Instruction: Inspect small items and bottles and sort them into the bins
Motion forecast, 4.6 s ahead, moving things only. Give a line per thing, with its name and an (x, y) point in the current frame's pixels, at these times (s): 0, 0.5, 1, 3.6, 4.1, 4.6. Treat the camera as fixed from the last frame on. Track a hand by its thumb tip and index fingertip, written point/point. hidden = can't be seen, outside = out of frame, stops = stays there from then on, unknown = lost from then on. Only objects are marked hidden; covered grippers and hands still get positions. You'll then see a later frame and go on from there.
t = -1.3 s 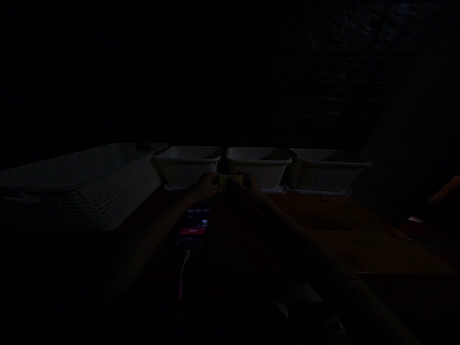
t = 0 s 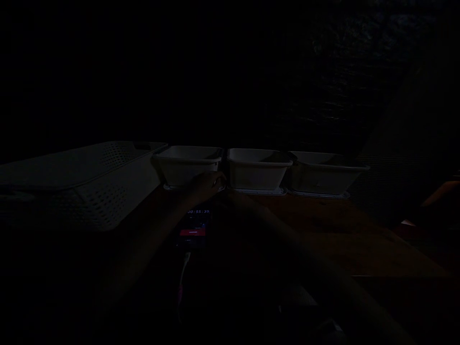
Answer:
small dark bottle with yellow label: (224, 187) (225, 191) (225, 191) (229, 183) stops
left hand: (222, 180)/(227, 180) (224, 183)/(229, 184) (225, 184)/(229, 185) (236, 199)/(242, 172) (232, 193)/(240, 176) (228, 186)/(230, 177)

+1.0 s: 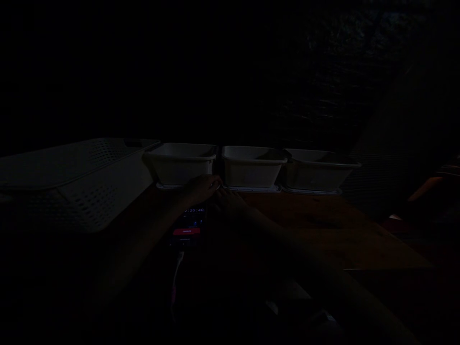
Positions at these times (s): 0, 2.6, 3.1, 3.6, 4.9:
small dark bottle with yellow label: (220, 190) (224, 182) (228, 180) (226, 180) (225, 189)
left hand: (219, 182)/(224, 184) (231, 198)/(236, 170) (227, 192)/(234, 174) (222, 184)/(225, 176) (218, 192)/(229, 183)
right hand: (212, 205)/(212, 193) (219, 177)/(211, 174) (226, 188)/(223, 181) unknown

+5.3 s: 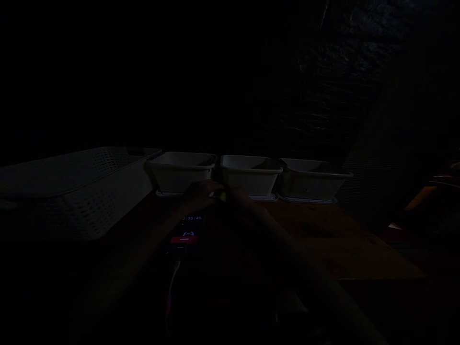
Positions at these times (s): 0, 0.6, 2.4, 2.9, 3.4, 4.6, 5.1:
small dark bottle with yellow label: (223, 196) (224, 199) hidden (189, 158) hidden hidden hidden
dark item with white label and thin tip: hidden hidden hidden hidden hidden (114, 177) (102, 175)
left hand: (215, 197)/(224, 188) (198, 174)/(200, 167) (183, 171)/(185, 168) (184, 173)/(185, 168) (187, 179)/(187, 167) unknown
right hand: (222, 201)/(220, 183) (220, 208)/(217, 194) unknown

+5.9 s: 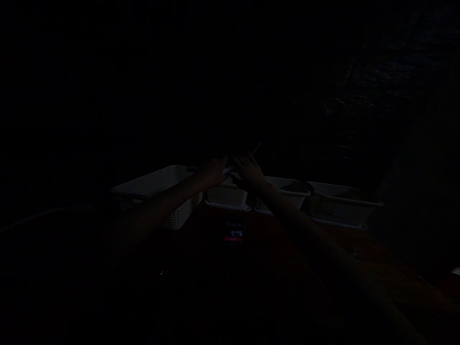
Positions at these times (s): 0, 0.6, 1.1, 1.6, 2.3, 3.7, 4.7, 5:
dark item with white label and thin tip: (229, 170) (269, 185) (266, 199) (264, 206) (264, 201) (262, 203) (261, 203) (267, 200)
left hand: (228, 175)/(228, 164) (270, 191)/(268, 173) (265, 203)/(266, 192) (268, 211)/(268, 193) (265, 205)/(268, 191) (266, 208)/(266, 194) (265, 207)/(267, 192) (265, 203)/(267, 191)
right hand: (234, 177)/(230, 158) (274, 190)/(272, 187) (271, 211)/(273, 192) (274, 210)/(272, 209) (276, 207)/(274, 205) (274, 208)/(270, 206) (274, 208)/(271, 207) (277, 204)/(277, 205)

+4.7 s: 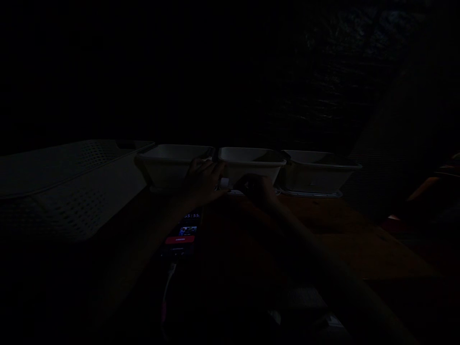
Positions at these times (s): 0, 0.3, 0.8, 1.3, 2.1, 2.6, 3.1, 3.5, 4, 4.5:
dark item with white label and thin tip: (223, 182) (230, 177) (233, 179) (231, 182) (236, 190) stops
left hand: (228, 187)/(228, 165) (227, 182)/(229, 165) (229, 181)/(230, 176) (224, 183)/(233, 179) (224, 188)/(242, 188) (226, 188)/(243, 185) (228, 189)/(239, 186) (226, 191)/(240, 187) (234, 195)/(242, 190) (235, 196)/(243, 188)
right hand: (241, 187)/(236, 186) (244, 181)/(245, 182) (237, 187)/(238, 171) (237, 191)/(234, 179) (234, 197)/(233, 185) (234, 198)/(236, 184) (233, 199)/(239, 188) (236, 197)/(232, 181) (235, 197)/(234, 186) (237, 194)/(234, 184)

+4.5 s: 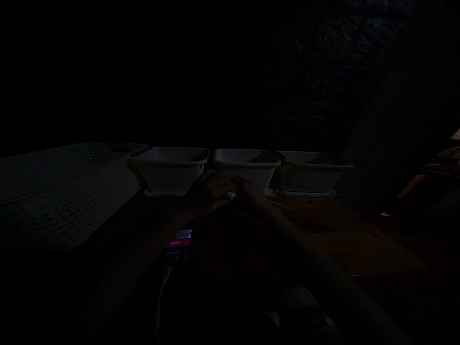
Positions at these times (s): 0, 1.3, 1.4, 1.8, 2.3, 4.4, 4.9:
dark item with white label and thin tip: (231, 195) hidden hidden hidden hidden (232, 206) (232, 200)
left hand: (230, 198)/(237, 189) (234, 197)/(238, 192) (235, 197)/(239, 192) (236, 198)/(239, 192) (235, 198)/(238, 195) (232, 210)/(236, 205) (231, 205)/(231, 196)

